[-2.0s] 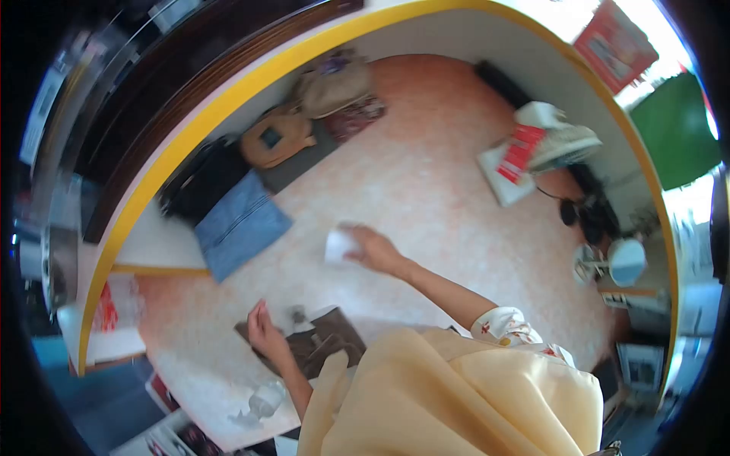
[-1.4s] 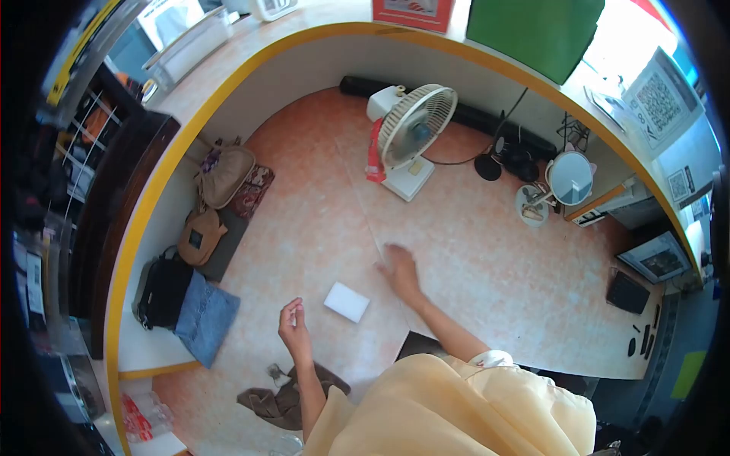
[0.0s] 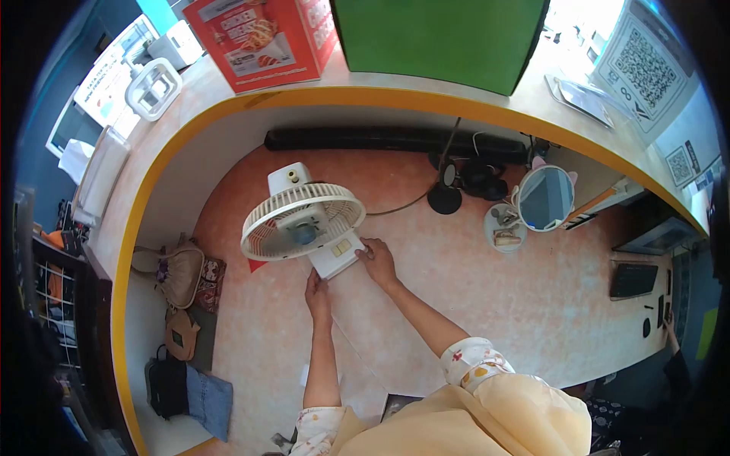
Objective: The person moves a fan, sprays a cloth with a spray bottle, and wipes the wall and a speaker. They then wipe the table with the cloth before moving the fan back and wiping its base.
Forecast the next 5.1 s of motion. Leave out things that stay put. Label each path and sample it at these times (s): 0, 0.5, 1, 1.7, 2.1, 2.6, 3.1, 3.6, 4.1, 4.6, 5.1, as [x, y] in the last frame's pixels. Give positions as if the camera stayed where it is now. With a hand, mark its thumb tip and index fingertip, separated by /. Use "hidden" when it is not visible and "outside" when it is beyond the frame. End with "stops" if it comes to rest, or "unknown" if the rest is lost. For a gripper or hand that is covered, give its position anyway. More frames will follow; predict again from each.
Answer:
white desk fan with red tag: [306, 223] [361, 274] [505, 319] [538, 322] stops
brown cloth: [285, 449] [285, 449] [285, 449] [285, 449] [285, 449] [285, 449] outside [269, 423] [343, 323] stops
small worn gray sponge: [279, 440] [279, 440] [279, 440] [279, 440] [279, 440] [279, 440] [277, 433] [372, 356] [379, 348] [306, 450] outside
left hand: [325, 279]/[316, 266] [361, 323]/[357, 309] [448, 355]/[447, 340] [479, 353]/[483, 333] [334, 409]/[330, 397] outside outside [255, 434]/[242, 427] [349, 373]/[330, 355] [303, 450]/[307, 444] outside
right hand: [356, 253]/[361, 240] [401, 298]/[406, 285] [497, 331]/[507, 317] [545, 327]/[547, 321] [388, 373]/[388, 368] [303, 446]/[299, 444] [283, 442]/[273, 436] [381, 362]/[377, 352] [390, 361]/[381, 346] outside outside

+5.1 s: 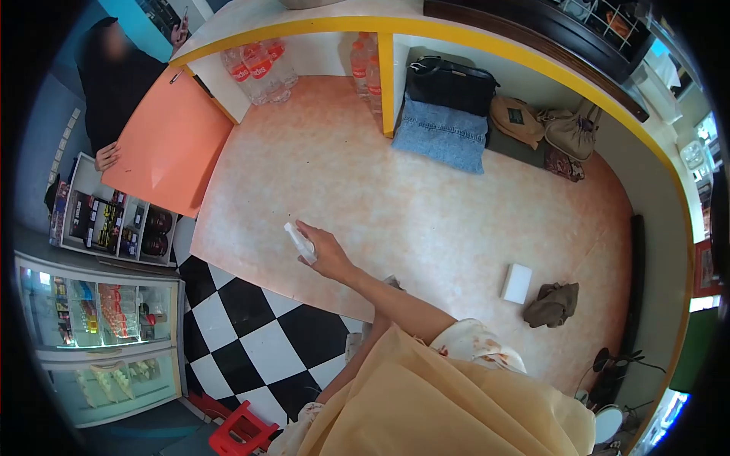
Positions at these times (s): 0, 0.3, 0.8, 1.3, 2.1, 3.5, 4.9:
small worn gray sponge: [391, 284] [410, 293] hidden hidden [584, 346] [597, 351] [629, 268]
clear spray bottle: [306, 249] [395, 242] [559, 328] [553, 377] [549, 395] [564, 394] [572, 367]
left hand: [397, 287]/[400, 288] [404, 270]/[413, 271] [516, 286]/[515, 271] [528, 323]/[535, 313] [589, 345]/[583, 347] [598, 349]/[600, 347] [631, 276]/[629, 269]
right hand: [297, 261]/[297, 225] [390, 241]/[396, 219] [593, 320]/[594, 314] [590, 371]/[586, 366] [590, 392]/[580, 384] [601, 387]/[590, 390] [556, 374]/[567, 381]

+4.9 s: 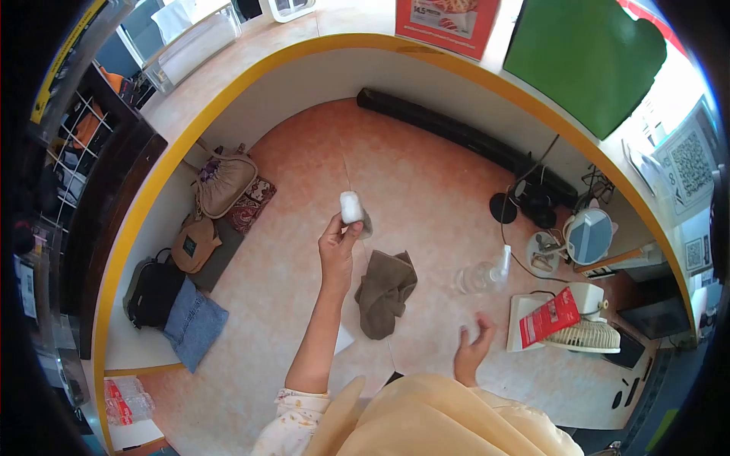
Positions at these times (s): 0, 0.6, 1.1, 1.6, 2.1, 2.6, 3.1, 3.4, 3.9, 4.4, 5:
small worn gray sponge: [355, 212] [345, 155] [381, 57] [376, 17] [413, 23] [360, 25] [394, 14] [385, 46] [339, 26] [307, 44] [316, 29]
left hand: [361, 220]/[357, 209] [347, 162]/[337, 146] [356, 157]/[345, 151] [356, 161]/[351, 156] [357, 161]/[355, 158] [360, 160]/[359, 158] [363, 161]/[362, 160] [364, 162]/[363, 161] [363, 168]/[358, 161] [360, 163]/[354, 154] [356, 164]/[352, 155]
right hand: [460, 329]/[480, 314] [347, 152]/[348, 140] [377, 60]/[385, 55] [371, 15]/[376, 11] [409, 14]/[417, 13] [361, 27]/[362, 24] [392, 19]/[396, 15] [381, 49]/[384, 43] [337, 29]/[339, 26] [309, 48]/[304, 41] [310, 37]/[313, 30]

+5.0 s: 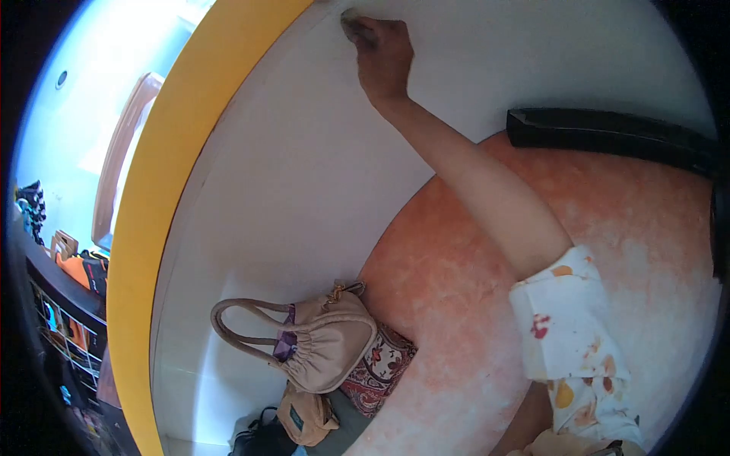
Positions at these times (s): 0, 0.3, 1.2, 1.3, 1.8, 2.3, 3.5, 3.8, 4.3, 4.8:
small worn gray sponge: [357, 26] [287, 113] [481, 21] [447, 71] outside hidden outside outside hidden hidden
left hand: [559, 281]/[547, 262] [558, 282]/[548, 262] [556, 283]/[556, 265] [552, 284]/[557, 267] [553, 284]/[555, 267] [557, 286]/[559, 269] stops
right hand: [357, 45]/[353, 31] [303, 127]/[287, 116] [487, 34]/[476, 18] [461, 83]/[446, 74] outside unknown

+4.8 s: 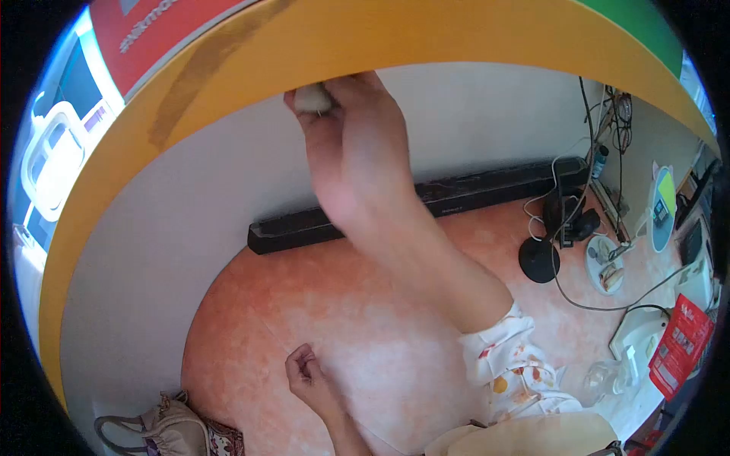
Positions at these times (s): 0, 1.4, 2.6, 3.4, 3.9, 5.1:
small worn gray sponge: [313, 98] [423, 107] [327, 35] [342, 36] [279, 119] [246, 73]
left hand: [309, 358]/[309, 349] [310, 361]/[308, 350] [362, 277]/[358, 262] stops
right hand: [335, 53]/[321, 45] [452, 108]/[442, 90] [327, 33]/[328, 28] [345, 35]/[345, 28] [289, 103]/[265, 87] [245, 61]/[242, 57]

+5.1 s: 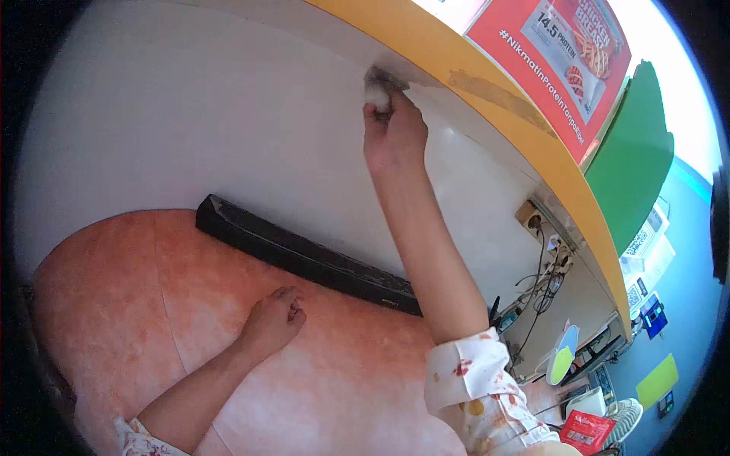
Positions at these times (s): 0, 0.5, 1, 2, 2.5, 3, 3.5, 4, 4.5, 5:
small worn gray sponge: [382, 89] [378, 128] [395, 135] [258, 94] [279, 55] [178, 182] [170, 167] [276, 115] [335, 88] [301, 151]
left hand: [299, 312]/[299, 299] [299, 311]/[300, 298] [298, 311]/[298, 300] [298, 310]/[298, 298] [298, 309]/[296, 303] [308, 317]/[306, 315] [319, 322]/[322, 316] [300, 313]/[301, 304] stops
right hand: [395, 83]/[389, 77] [389, 128]/[385, 121] [399, 137]/[406, 136] [262, 104]/[258, 93] [280, 67]/[278, 52] [176, 202]/[174, 200] [176, 177]/[169, 173] [278, 123]/[276, 118] [338, 93]/[335, 84] [305, 156]/[304, 151]

